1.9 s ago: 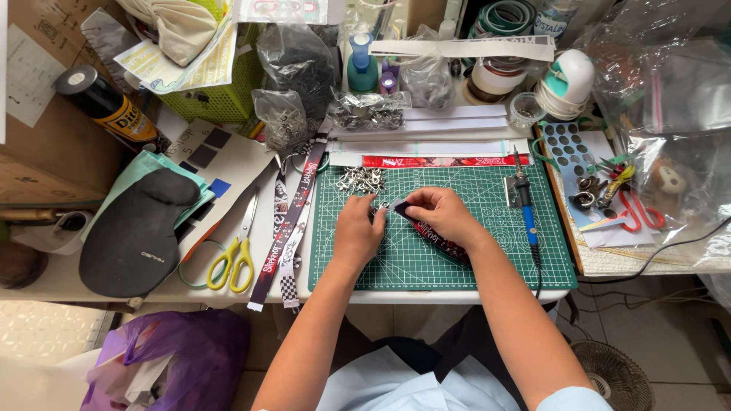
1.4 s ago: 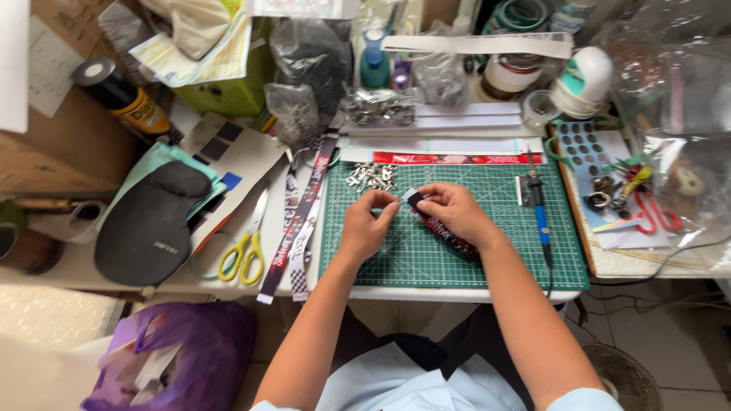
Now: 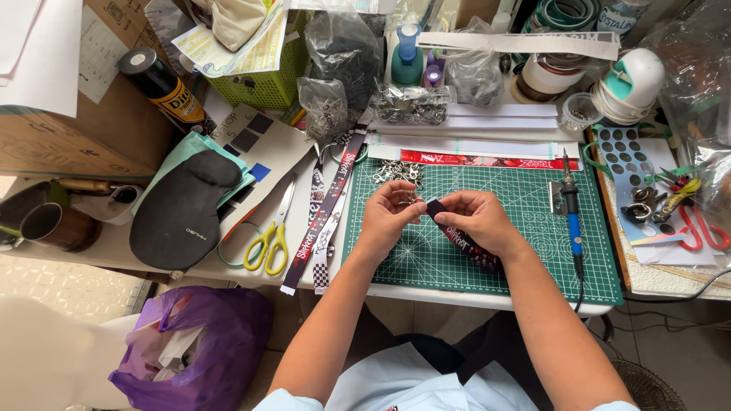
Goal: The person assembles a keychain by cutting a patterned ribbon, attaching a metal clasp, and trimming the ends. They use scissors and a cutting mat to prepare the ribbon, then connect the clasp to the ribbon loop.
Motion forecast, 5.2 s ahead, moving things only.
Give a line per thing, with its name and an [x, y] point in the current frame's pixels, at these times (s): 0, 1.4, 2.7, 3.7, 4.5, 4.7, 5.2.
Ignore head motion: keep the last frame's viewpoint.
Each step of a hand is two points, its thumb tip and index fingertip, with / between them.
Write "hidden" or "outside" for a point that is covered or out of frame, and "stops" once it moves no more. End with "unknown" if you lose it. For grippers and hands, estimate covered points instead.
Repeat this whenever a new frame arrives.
black printed ribbon strap: [459, 237] [448, 211] [454, 217] [466, 233] [464, 240] [468, 240] [446, 221]
small metal clasp: [409, 202] [427, 210] [431, 206] [445, 224] [434, 236] [445, 230] [429, 206]
left hand: [423, 205]/[415, 188] [427, 206]/[430, 206] [422, 215]/[428, 206] [439, 240]/[445, 230] [441, 242]/[446, 227] [437, 236]/[441, 225] [442, 242]/[449, 229]
right hand: [440, 216]/[436, 207] [440, 209]/[433, 205] [442, 211]/[443, 203] [452, 229]/[449, 217] [454, 253]/[450, 218] [458, 245]/[455, 230] [454, 239]/[451, 227]

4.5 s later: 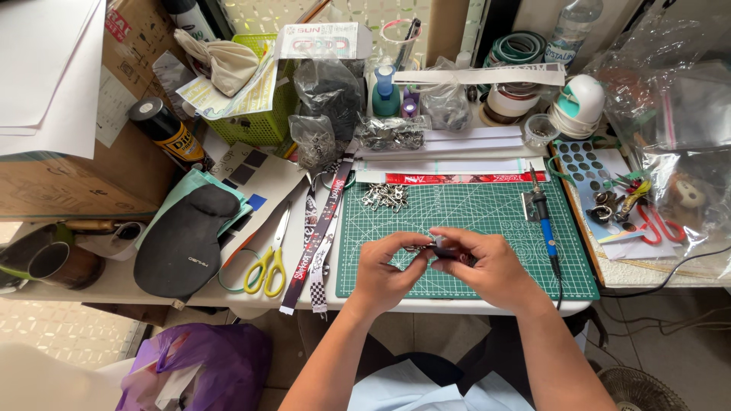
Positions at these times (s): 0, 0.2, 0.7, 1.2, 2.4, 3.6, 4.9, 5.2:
black printed ribbon strap: [447, 250] [450, 249] [429, 234] [423, 220] [439, 231] [447, 223] [423, 231] [427, 237]
small metal clasp: [419, 248] [428, 241] [413, 222] [402, 207] [390, 228] hidden [439, 239] [442, 241]
left hand: [427, 253]/[429, 238] [422, 247]/[424, 236] [426, 252]/[431, 239] [408, 214]/[402, 196] [395, 232]/[390, 221] [408, 238]/[404, 230] [412, 233]/[410, 225] [412, 239]/[409, 232]
right hand: [439, 264]/[433, 231] [442, 255]/[438, 241] [439, 251]/[435, 240] [437, 230]/[435, 228] [470, 231]/[478, 216] [415, 244]/[419, 240] [425, 243]/[430, 226] [421, 243]/[418, 232]

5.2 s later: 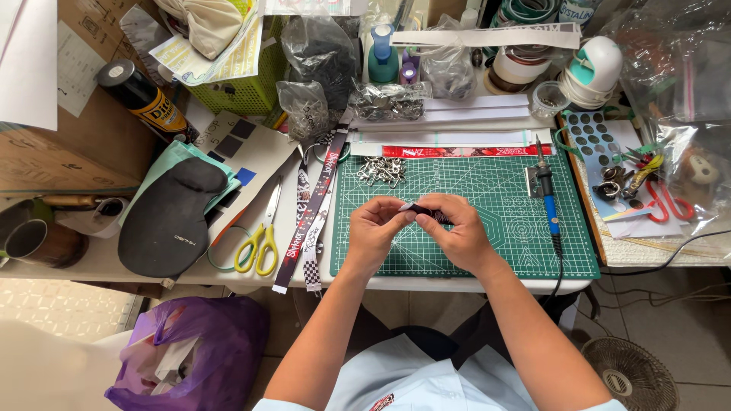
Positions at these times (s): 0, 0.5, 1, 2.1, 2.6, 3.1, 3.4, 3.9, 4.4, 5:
black printed ribbon strap: [425, 212] [430, 217] [423, 212] [433, 220] [442, 228] [467, 235] [478, 245] [471, 249] [479, 249] [481, 247]
yellow-handled scissors: [264, 231] [264, 231] [264, 231] [263, 229] [261, 228] [384, 256] [416, 251] [414, 251] [417, 257] [422, 258]
left hand: [409, 215]/[406, 207] [405, 219]/[402, 211] [414, 224]/[411, 215] [265, 259]/[250, 252] [262, 250]/[252, 231] [397, 269]/[387, 243] [416, 285]/[404, 253] [414, 287]/[401, 256] [415, 293]/[405, 269] [426, 295]/[415, 279]
right hand: [418, 219]/[415, 207] [416, 219]/[415, 215] [421, 211]/[416, 202] [423, 190]/[418, 192] [427, 191]/[419, 190] [453, 197]/[444, 193] [461, 210]/[452, 204] [450, 215]/[441, 212] [453, 213]/[443, 211] [447, 216]/[438, 215]

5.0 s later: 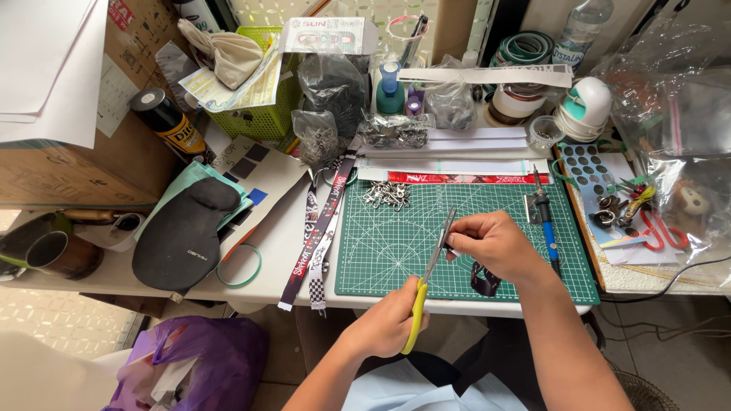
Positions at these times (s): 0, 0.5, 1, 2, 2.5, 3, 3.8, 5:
black printed ribbon strap: [482, 272] [476, 262] [456, 249] [459, 248] stops
yellow-handled scissors: [425, 281] [384, 277] [283, 238] stops
left hand: [429, 318]/[418, 302] [397, 291]/[384, 266] [258, 243]/[267, 239] [451, 208]/[451, 202] [448, 209]/[448, 205] [446, 207]/[446, 203] [448, 210]/[449, 193] [453, 216]/[456, 207]
right hand: [450, 240]/[441, 239] [443, 227]/[438, 232] [449, 211]/[439, 213] [465, 208]/[453, 207] [456, 220]/[453, 213] [454, 219]/[450, 212] [457, 221]/[456, 213] [459, 220]/[458, 214]

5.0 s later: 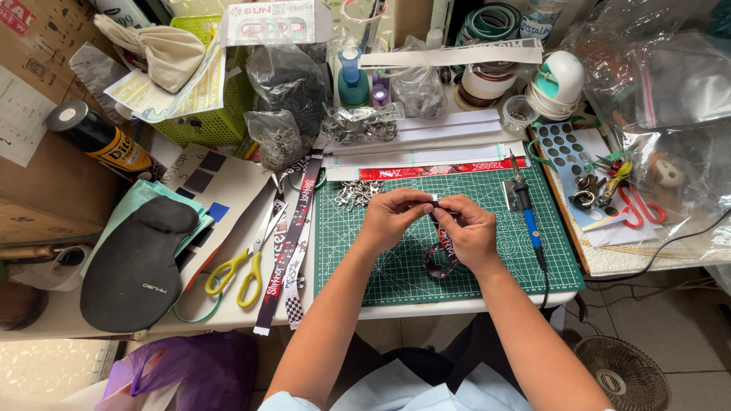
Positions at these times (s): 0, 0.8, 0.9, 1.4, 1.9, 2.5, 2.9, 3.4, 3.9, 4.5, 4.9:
black printed ribbon strap: [441, 245] [444, 240] [447, 237] [428, 194] [423, 189] [420, 189] [425, 172] [431, 184] [435, 197] [436, 214] [435, 216]
left hand: [430, 209]/[431, 199] [423, 203]/[422, 199] [420, 198]/[420, 195] [419, 192]/[418, 192] [411, 186]/[412, 186] [416, 193]/[416, 190] [423, 197]/[421, 192] [430, 202]/[427, 199] [434, 214]/[430, 201] [444, 238]/[444, 213] [442, 236]/[444, 205]
right hand: [436, 212]/[434, 207] [435, 211]/[436, 191] [437, 216]/[438, 188] [429, 205]/[438, 197] [435, 193]/[435, 185] [432, 195]/[437, 184] [438, 197]/[442, 187] [437, 211]/[443, 194] [445, 212]/[454, 191] [451, 215]/[462, 191] [453, 213]/[464, 192]

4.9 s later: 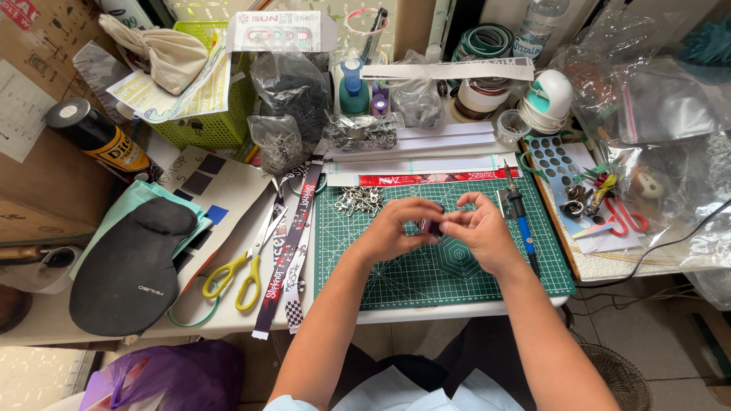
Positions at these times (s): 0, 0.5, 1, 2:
black printed ribbon strap: [431, 224] [425, 194] stops
left hand: [438, 243]/[441, 212] [426, 203]/[430, 201] stops
right hand: [448, 221]/[459, 201] [442, 206]/[457, 202] [439, 206]/[450, 204] [433, 207]/[428, 204]

